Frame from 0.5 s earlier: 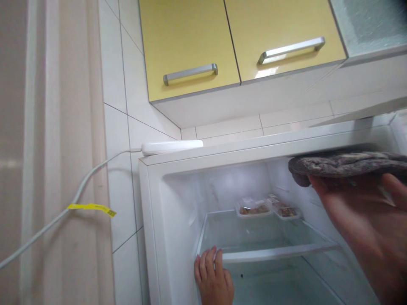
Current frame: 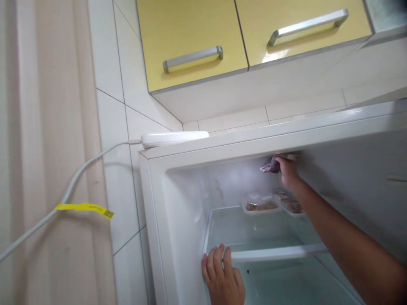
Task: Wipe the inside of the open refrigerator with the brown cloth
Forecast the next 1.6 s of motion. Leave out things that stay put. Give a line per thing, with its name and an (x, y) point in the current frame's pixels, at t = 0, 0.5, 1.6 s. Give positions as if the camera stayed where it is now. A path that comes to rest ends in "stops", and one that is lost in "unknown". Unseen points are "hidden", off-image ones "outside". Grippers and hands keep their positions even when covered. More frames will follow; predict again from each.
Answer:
brown cloth: (277, 163) hidden (290, 174)

